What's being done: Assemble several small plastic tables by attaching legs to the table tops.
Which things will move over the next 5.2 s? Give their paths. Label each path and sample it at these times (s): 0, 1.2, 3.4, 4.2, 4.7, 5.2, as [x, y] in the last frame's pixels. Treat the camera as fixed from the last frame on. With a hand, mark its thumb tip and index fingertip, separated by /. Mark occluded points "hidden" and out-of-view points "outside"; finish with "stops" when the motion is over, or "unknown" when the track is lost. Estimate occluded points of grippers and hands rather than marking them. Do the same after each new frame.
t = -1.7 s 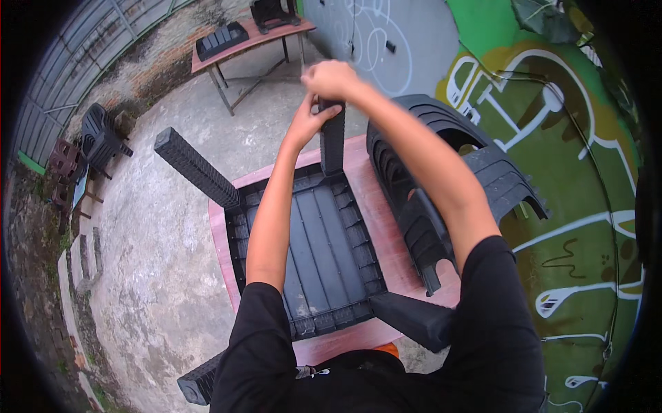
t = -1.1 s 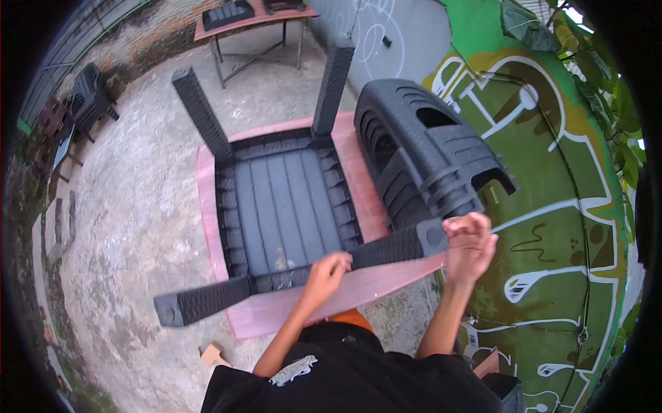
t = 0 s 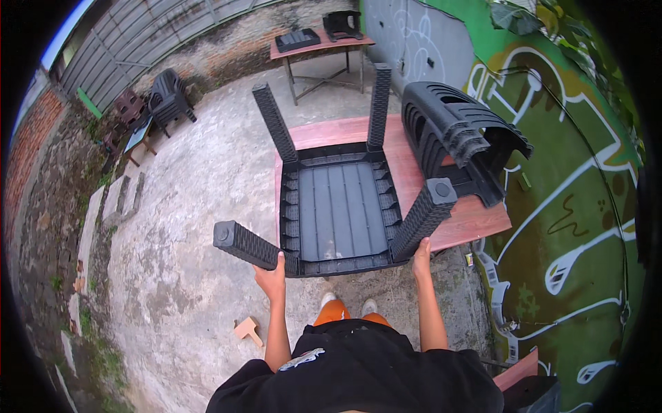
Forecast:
assembled black plastic table: [337, 210] [323, 223] [162, 214] [149, 212] [143, 212] [141, 218]
left hand: [283, 251]/[262, 249] [262, 260]/[254, 261] [156, 235]/[156, 239] [157, 224]/[157, 231] [122, 217]/[122, 223] [126, 234]/[131, 240]
right hand: [423, 235]/[416, 227] [396, 243]/[398, 241] [171, 234]/[174, 223] [186, 241]/[191, 244] [183, 245]/[181, 253] [172, 225]/[171, 231]

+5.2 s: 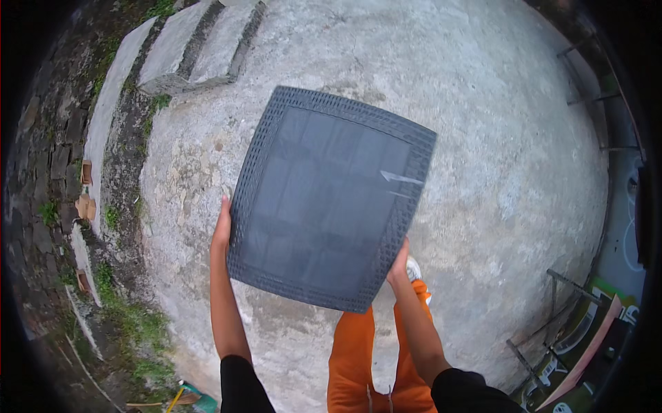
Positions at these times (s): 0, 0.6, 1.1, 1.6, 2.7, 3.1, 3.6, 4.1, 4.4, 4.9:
left hand: [231, 197]/[238, 202] [264, 252]/[243, 259] [292, 259]/[289, 265] [338, 313]/[334, 307] [333, 329]/[328, 320] [346, 331]/[343, 322] [379, 342]/[376, 330] [440, 362]/[443, 354] [474, 367]/[476, 357] [537, 352]/[535, 346]
right hand: [408, 234]/[388, 229] [398, 253]/[381, 246] [410, 240]/[402, 235] [425, 261]/[426, 257] [414, 248]/[413, 245] [425, 258]/[422, 253] [458, 283]/[456, 277] [478, 318]/[481, 315] [503, 347]/[497, 349] [532, 389]/[519, 391]

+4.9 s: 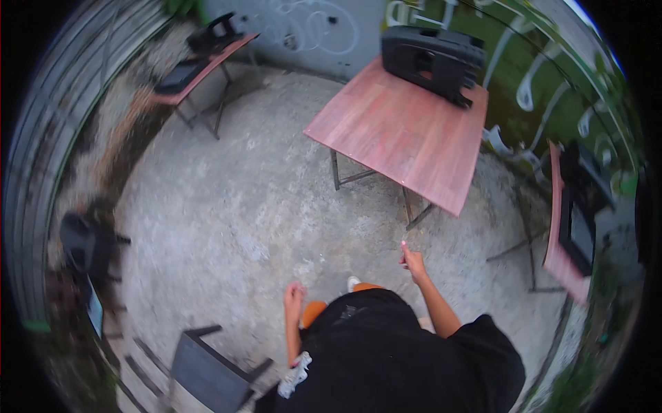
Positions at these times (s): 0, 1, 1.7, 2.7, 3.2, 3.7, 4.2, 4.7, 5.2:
black woven plastic table leg: hidden [187, 64] [187, 64] [171, 68] [158, 54] [150, 74] [156, 76] stops
left hand: [298, 287]/[300, 284] [239, 111]/[242, 110] [193, 86]/[194, 85] [170, 87]/[171, 87] [164, 62]/[159, 61] [146, 81]/[140, 82] [164, 78]/[162, 76] [164, 78]/[162, 76] [165, 70]/[158, 71]
right hand: [400, 245]/[399, 263] [301, 94]/[299, 98] [211, 71]/[212, 73] [173, 59]/[177, 59] [156, 37]/[159, 41] [185, 48]/[183, 50] [189, 65]/[188, 66] [176, 74]/[169, 73] [175, 84]/[168, 84]

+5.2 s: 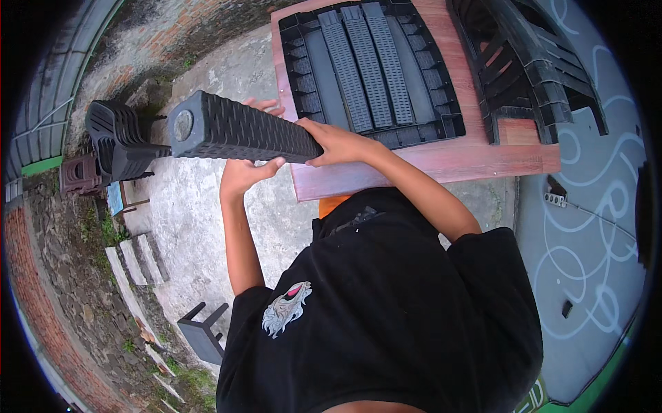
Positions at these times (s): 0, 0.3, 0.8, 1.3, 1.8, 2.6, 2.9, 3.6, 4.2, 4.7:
black woven plastic table leg: [243, 132] [251, 145] [257, 149] [265, 147] stops
black woven plastic table leg: [344, 70] [344, 70] [344, 70] [344, 70] [365, 68] [504, 167] [548, 139] [586, 202] [544, 110] [505, 91]
left hand: [288, 158]/[264, 102] [285, 152]/[258, 123] [291, 148]/[277, 131] [291, 171]/[244, 160] [360, 189]/[361, 174] [487, 146]/[526, 143] [524, 135]/[545, 128] [553, 198]/[578, 199] [388, 120]/[393, 104] [390, 122]/[398, 111]
right hand: [313, 165]/[295, 129] [315, 167]/[298, 136] [177, 166]/[183, 125] [340, 108]/[349, 84] [391, 93]/[387, 78] [527, 271]/[539, 234] [592, 236]/[625, 245] unknown

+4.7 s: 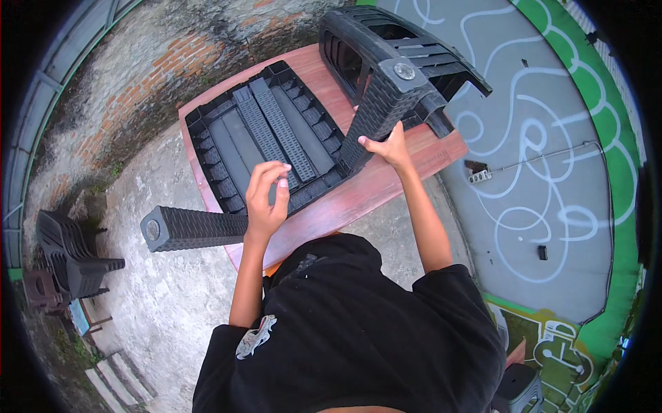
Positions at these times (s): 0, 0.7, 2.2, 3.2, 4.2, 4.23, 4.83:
black woven plastic table leg: [380, 112] [378, 100] [368, 112] [370, 125] stops
black woven plastic table leg: [261, 132] [261, 132] [261, 132] [249, 120] [102, 138] [109, 136] [150, 140]
left hand: [284, 180]/[287, 168] [410, 90]/[381, 60] [407, 108]/[382, 64] [208, 314]/[207, 308] [132, 163]/[98, 148] [134, 161]/[106, 141] [155, 158]/[166, 142]
right hand: [357, 140]/[366, 110] [355, 132]/[365, 105] [332, 61]/[334, 39] [288, 143]/[301, 105] [106, 196]/[119, 178] [107, 191]/[121, 174] [107, 179]/[140, 159]

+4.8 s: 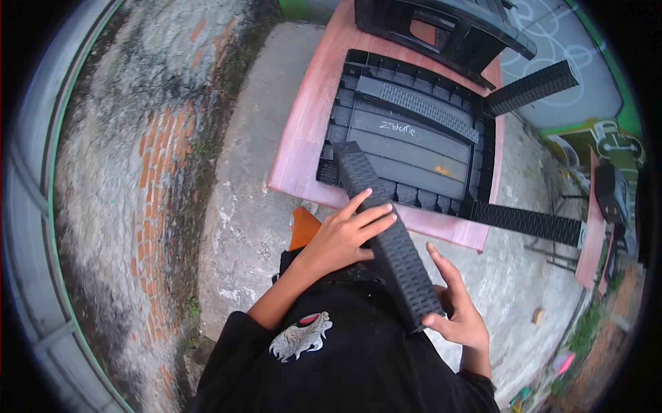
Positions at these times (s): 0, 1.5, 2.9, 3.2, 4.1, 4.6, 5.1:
black woven plastic table leg: [388, 237] [349, 115] [316, 168] stops
black woven plastic table leg: [419, 108] [419, 108] [421, 112] [409, 113] outside outside outside
left hand: [373, 249]/[394, 219] [335, 168]/[347, 117] [291, 187]/[293, 147] [273, 155]/[274, 138] [381, 53]/[373, 27] [369, 60]/[366, 30] [367, 65]/[363, 39]
right hand: [415, 327]/[430, 261] [319, 35]/[354, 64] [424, 126]/[436, 103] [415, 126]/[421, 104] outside outside outside

